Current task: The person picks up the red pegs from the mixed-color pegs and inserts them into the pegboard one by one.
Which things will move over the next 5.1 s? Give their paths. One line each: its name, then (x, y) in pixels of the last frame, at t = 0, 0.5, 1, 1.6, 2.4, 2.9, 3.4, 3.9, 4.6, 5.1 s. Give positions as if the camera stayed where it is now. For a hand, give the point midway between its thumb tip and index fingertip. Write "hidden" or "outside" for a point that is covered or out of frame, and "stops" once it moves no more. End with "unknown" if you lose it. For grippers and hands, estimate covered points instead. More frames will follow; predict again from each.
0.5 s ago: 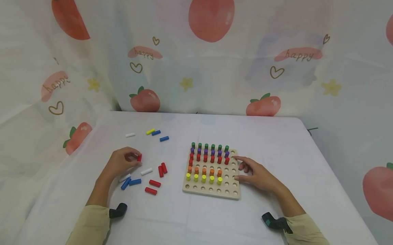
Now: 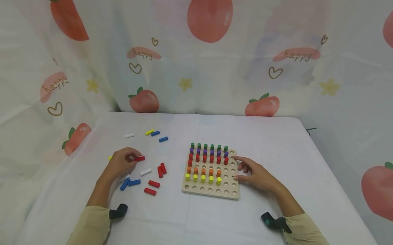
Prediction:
red wooden peg: (140, 159) (140, 158) (140, 159) (139, 158) (153, 155) (163, 152) (171, 153) (182, 155) (193, 158) (196, 159)
left hand: (147, 158) (147, 156) (148, 154) (149, 158) (163, 156) (173, 154) (182, 155) (192, 155) (201, 159) (205, 160)

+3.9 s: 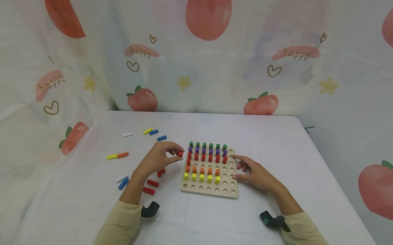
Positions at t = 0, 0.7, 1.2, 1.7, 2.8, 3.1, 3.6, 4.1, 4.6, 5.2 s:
red wooden peg: (181, 154) (191, 157) (195, 158) (195, 160) stops
left hand: (190, 155) (200, 158) (204, 159) (204, 160) (204, 161) (204, 161) (204, 161) (204, 161) (204, 162) (195, 160)

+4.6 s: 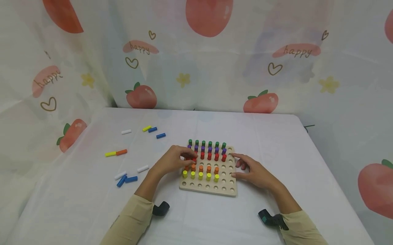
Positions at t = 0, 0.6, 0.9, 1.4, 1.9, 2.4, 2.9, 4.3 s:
red wooden peg: hidden hidden (162, 169) (162, 165) (162, 164) (163, 164) (164, 162) (169, 159)
left hand: (203, 160) (195, 158) (184, 159) (170, 163) (167, 164) (168, 163) (169, 159) (179, 160)

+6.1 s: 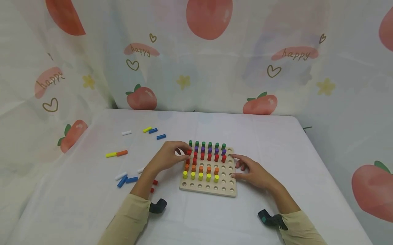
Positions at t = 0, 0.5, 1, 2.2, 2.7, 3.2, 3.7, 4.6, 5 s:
red wooden peg: (189, 153) (195, 153) (199, 155) (202, 160) stops
left hand: (199, 154) (204, 155) (208, 157) (211, 162) (211, 162) (211, 161) (211, 161) (208, 161) (202, 160)

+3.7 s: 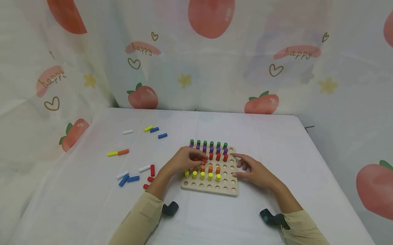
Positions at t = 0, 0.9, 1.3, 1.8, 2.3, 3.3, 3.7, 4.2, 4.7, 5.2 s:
left hand: (213, 161) (209, 160) (203, 159) (184, 158) (167, 161) (163, 167) (163, 168) (163, 165) stops

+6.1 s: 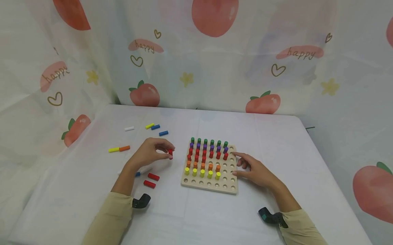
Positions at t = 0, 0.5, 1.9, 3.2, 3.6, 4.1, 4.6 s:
red wooden peg: (171, 152) (184, 149) (211, 154) (211, 158) stops
left hand: (180, 152) (193, 149) (220, 154) (221, 159) (220, 159) (217, 156) (202, 153)

